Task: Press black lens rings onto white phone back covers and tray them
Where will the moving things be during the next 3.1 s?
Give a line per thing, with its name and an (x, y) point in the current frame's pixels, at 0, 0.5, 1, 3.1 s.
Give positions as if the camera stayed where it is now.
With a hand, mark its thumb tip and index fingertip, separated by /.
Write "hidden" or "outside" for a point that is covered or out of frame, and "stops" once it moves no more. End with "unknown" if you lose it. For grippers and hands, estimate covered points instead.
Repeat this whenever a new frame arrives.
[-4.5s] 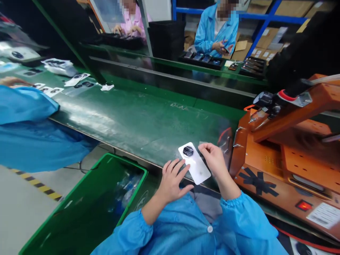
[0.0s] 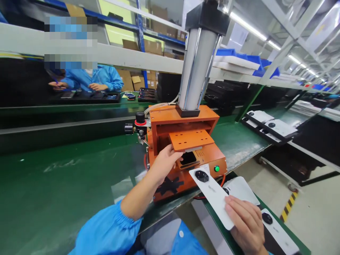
white phone back cover with black lens ring: (214, 196) (203, 167) (190, 153) (183, 155)
white phone back cover with black lens ring: hidden hidden (171, 203) (184, 223)
right hand: (232, 211)/(222, 210) (215, 181)/(210, 175) (200, 162)/(192, 155) (183, 147)/(185, 141)

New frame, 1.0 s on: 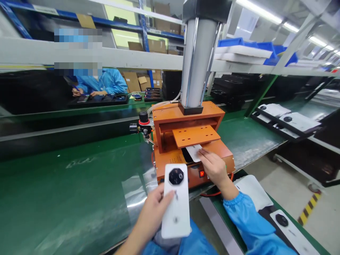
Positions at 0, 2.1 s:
white phone back cover with black lens ring: (195, 152) (187, 154)
white phone back cover with black lens ring: (176, 200) (189, 220)
left hand: (176, 190)/(177, 190) (182, 225)/(186, 228)
right hand: (205, 160)/(197, 153) (187, 146)/(190, 140)

